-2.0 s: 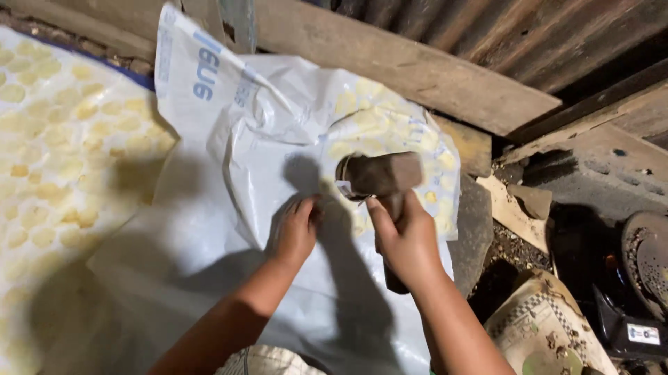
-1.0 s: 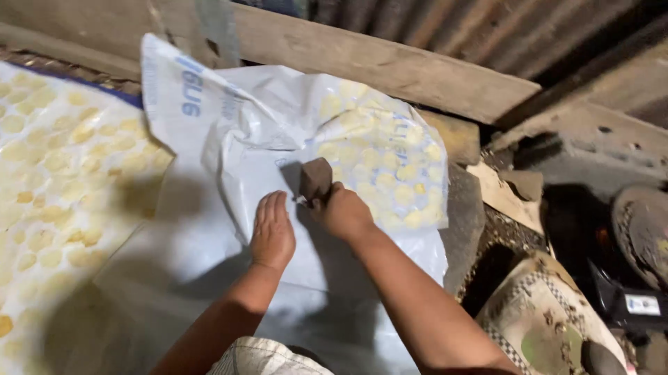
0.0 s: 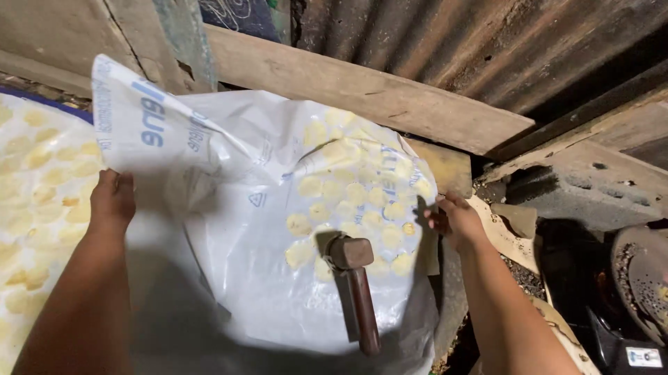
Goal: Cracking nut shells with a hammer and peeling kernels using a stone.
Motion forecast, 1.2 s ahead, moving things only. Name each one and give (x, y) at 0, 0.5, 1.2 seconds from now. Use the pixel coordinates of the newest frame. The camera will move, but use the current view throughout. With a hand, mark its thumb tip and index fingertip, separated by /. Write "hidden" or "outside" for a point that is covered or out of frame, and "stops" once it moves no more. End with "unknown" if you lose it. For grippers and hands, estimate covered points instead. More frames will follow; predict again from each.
left hand: (126, 172)/(123, 179) (66, 153)/(78, 161) (314, 243)/(320, 208)
right hand: (440, 197)/(437, 194) (464, 184)/(460, 185) (357, 292)/(374, 276)

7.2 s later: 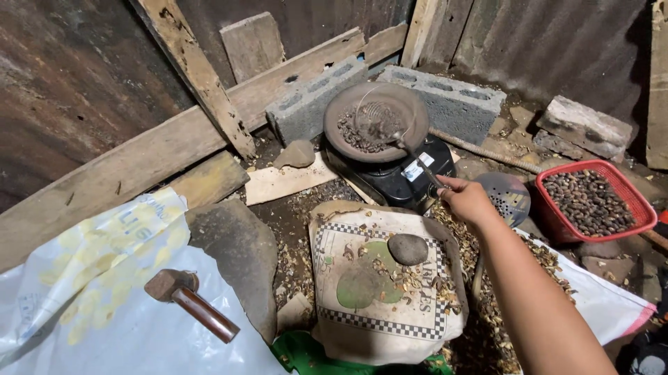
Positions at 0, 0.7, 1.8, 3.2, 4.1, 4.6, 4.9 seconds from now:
long-handled wire skimmer: (402, 146) (379, 152) (388, 155) stops
rounded grey stone: (408, 249) (408, 249) (407, 248) (391, 257) (390, 255) (378, 270) (387, 257)
left hand: outside/(291, 363) (296, 194)/(311, 191) (375, 285)/(374, 275) (365, 269)/(362, 263) (366, 274)/(366, 265) (365, 277)/(356, 260) (358, 275)/(360, 262)
right hand: (439, 191)/(435, 179) (439, 209)/(433, 189) (405, 279)/(400, 253) (385, 271)/(383, 251) (387, 265)/(380, 245) (376, 273)/(374, 251) (378, 264)/(381, 244)

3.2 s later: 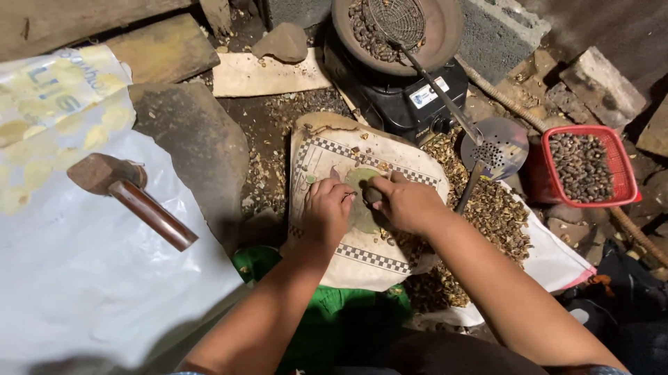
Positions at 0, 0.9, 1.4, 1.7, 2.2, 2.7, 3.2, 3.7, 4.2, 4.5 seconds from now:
rounded grey stone: (378, 192) (377, 189) (363, 202) (373, 190) (356, 197) (363, 185) (359, 183) (354, 192) (363, 194) (345, 196)
left hand: (352, 200)/(350, 193) (352, 205)/(353, 196) (351, 209)/(346, 188) (343, 205)/(347, 191) (346, 208)/(339, 187) (336, 203)/(336, 191) (338, 200)/(338, 190) (334, 210)/(330, 193) (342, 201)/(341, 193) (328, 208)/(329, 186)
right hand: (374, 205)/(375, 184) (377, 200)/(372, 177) (367, 207)/(369, 182) (368, 197)/(374, 176) (358, 205)/(358, 179) (358, 191)/(365, 174) (357, 195)/(362, 173) (354, 209)/(353, 184) (359, 207)/(361, 183) (346, 209)/(343, 184)

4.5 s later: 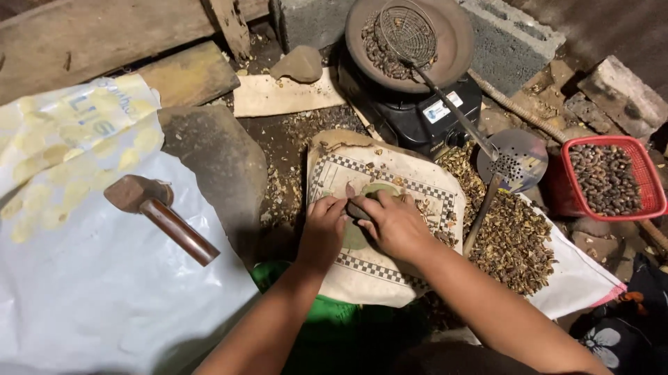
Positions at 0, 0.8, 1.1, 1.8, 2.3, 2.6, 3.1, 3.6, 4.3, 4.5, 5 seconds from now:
rounded grey stone: (361, 209) (353, 205) (367, 197) (408, 200) (407, 207) (415, 208) (422, 206) (427, 203) stops
left hand: (345, 221)/(345, 200) (339, 215)/(338, 199) (340, 215)/(341, 208) (356, 209)/(358, 200) (371, 101)/(369, 93) (368, 93)/(351, 74) (344, 306)/(353, 303) (358, 319)/(364, 302) (366, 312)/(368, 312) (361, 232)/(365, 244) (367, 225)/(370, 212)
right hand: (363, 223)/(359, 198) (356, 213)/(354, 187) (363, 205)/(373, 182) (411, 216)/(409, 187) (410, 226)/(406, 187) (417, 230)/(413, 193) (427, 241)/(437, 204) (428, 254)/(424, 241) (394, 221)/(395, 216) (390, 232)/(381, 226) (391, 226)/(381, 227)

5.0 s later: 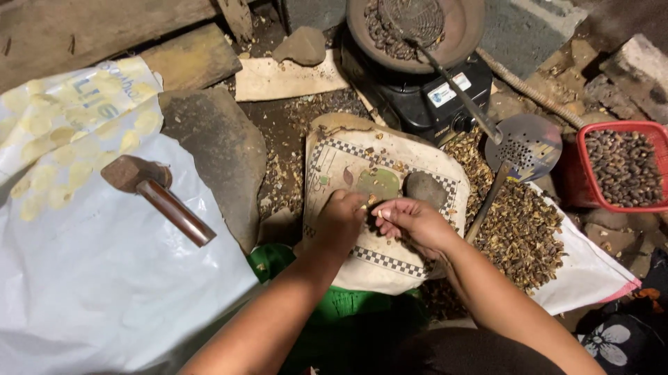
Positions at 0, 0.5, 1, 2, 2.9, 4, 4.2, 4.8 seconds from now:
hammer with brown handle: (151, 191) (151, 191) (151, 191) (159, 132) (151, 144) (147, 142) (135, 149) (122, 149)
left hand: (360, 211)/(364, 198) (343, 213)/(353, 213) (174, 177)/(188, 170) (140, 161)/(140, 158) (112, 185)/(112, 178) (78, 204)/(79, 197) (93, 178)/(91, 178) (80, 215)/(81, 199)
right hand: (386, 212)/(375, 214) (385, 180)/(378, 179) (355, 44)/(358, 31) (142, 152)/(173, 136) (145, 157)/(164, 144) (132, 158)/(160, 140) (127, 157)/(150, 141) (120, 165)/(145, 150)

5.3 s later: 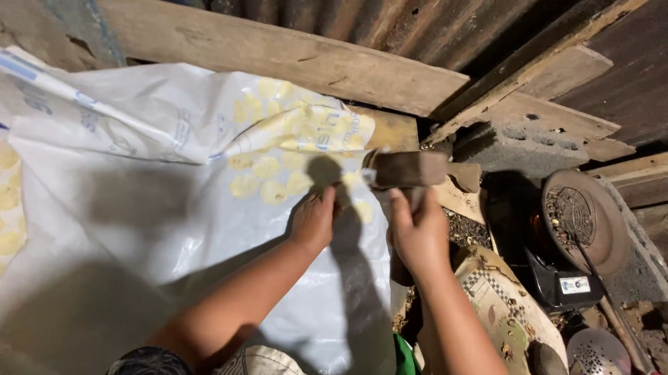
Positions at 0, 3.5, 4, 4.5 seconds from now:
hammer with brown handle: (410, 185) (382, 215) stops
long-handled wire skimmer: (582, 252) (659, 279) (630, 269) (641, 279)
right hand: (390, 195)/(402, 194) (632, 327)/(628, 305) (598, 306)/(588, 307) (609, 320)/(602, 321)

